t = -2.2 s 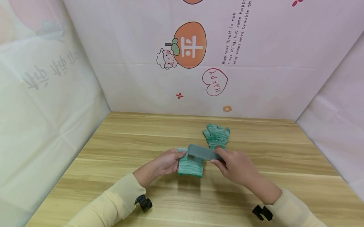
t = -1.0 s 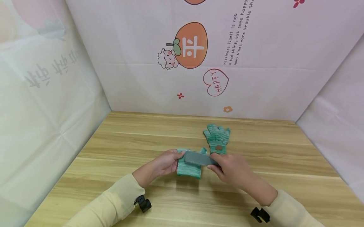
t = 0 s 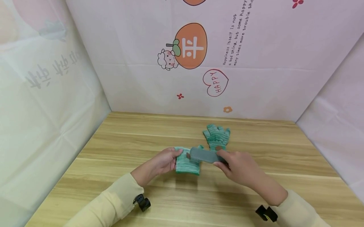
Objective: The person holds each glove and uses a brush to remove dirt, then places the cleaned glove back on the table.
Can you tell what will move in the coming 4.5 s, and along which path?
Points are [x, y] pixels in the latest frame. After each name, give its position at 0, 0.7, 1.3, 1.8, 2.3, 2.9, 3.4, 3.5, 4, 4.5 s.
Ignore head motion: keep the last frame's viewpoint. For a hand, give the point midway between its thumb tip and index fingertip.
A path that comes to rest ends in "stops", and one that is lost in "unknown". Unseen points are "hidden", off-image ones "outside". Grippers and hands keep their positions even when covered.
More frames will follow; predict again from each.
green knit glove: [188, 160] [187, 161] [188, 161] [188, 159] [185, 156] [185, 156] [183, 153] [183, 152] stops
left hand: [189, 152] [189, 153] [190, 152] [189, 151] [186, 148] [186, 148] [184, 146] [183, 145] [182, 144] [180, 143]

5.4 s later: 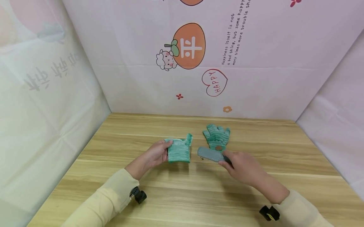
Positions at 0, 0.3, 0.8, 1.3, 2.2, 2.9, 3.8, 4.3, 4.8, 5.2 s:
green knit glove: [179, 149] [178, 144] [178, 134] [179, 137] [178, 144] [177, 147] stops
gray brush: [216, 156] [219, 156] [221, 156] [222, 156] stops
left hand: [179, 142] [178, 138] [178, 128] [180, 131] [177, 142] [174, 145] [172, 149] [169, 150] [166, 146] [175, 140]
right hand: [226, 164] [229, 164] [231, 163] [232, 164] stops

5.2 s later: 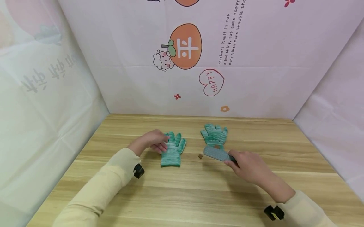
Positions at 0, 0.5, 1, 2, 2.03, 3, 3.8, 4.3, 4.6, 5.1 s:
gray brush: [222, 155] [223, 157] [225, 159] [246, 153] [247, 152] [252, 152] stops
left hand: [172, 140] [187, 136] [197, 135] [208, 137] [208, 137] [212, 139] [215, 143] [213, 144] [213, 144] [212, 140]
right hand: [232, 163] [234, 164] [235, 166] [255, 160] [256, 160] [261, 159] stops

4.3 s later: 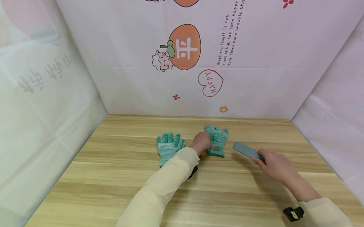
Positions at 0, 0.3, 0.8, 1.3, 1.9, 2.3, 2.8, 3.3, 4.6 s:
green knit glove: [216, 141] [216, 140] [215, 139] [214, 139] [213, 138] [210, 138] [205, 140] [203, 136] [196, 142]
gray brush: [250, 152] [250, 152] [250, 153] [249, 153] [248, 152] [248, 152] [248, 153] [246, 152] [240, 147]
left hand: [212, 145] [212, 144] [211, 140] [211, 138] [212, 135] [209, 136] [205, 136] [203, 133] [189, 136]
right hand: [259, 160] [259, 160] [259, 161] [258, 161] [258, 160] [258, 161] [257, 160] [256, 160] [248, 152]

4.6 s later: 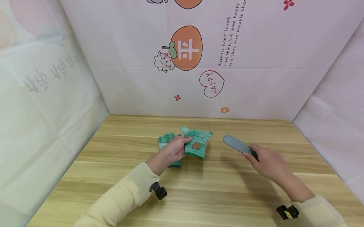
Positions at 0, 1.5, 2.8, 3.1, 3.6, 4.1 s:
green knit glove: [197, 142] [198, 151] [193, 150] stops
gray brush: [241, 147] [210, 154] [212, 158] [213, 155] [205, 154] [208, 154]
left hand: [190, 136] [195, 145] [189, 144] [190, 144] [191, 146] [186, 145]
right hand: [249, 153] [220, 160] [222, 165] [222, 161] [217, 162] [218, 161]

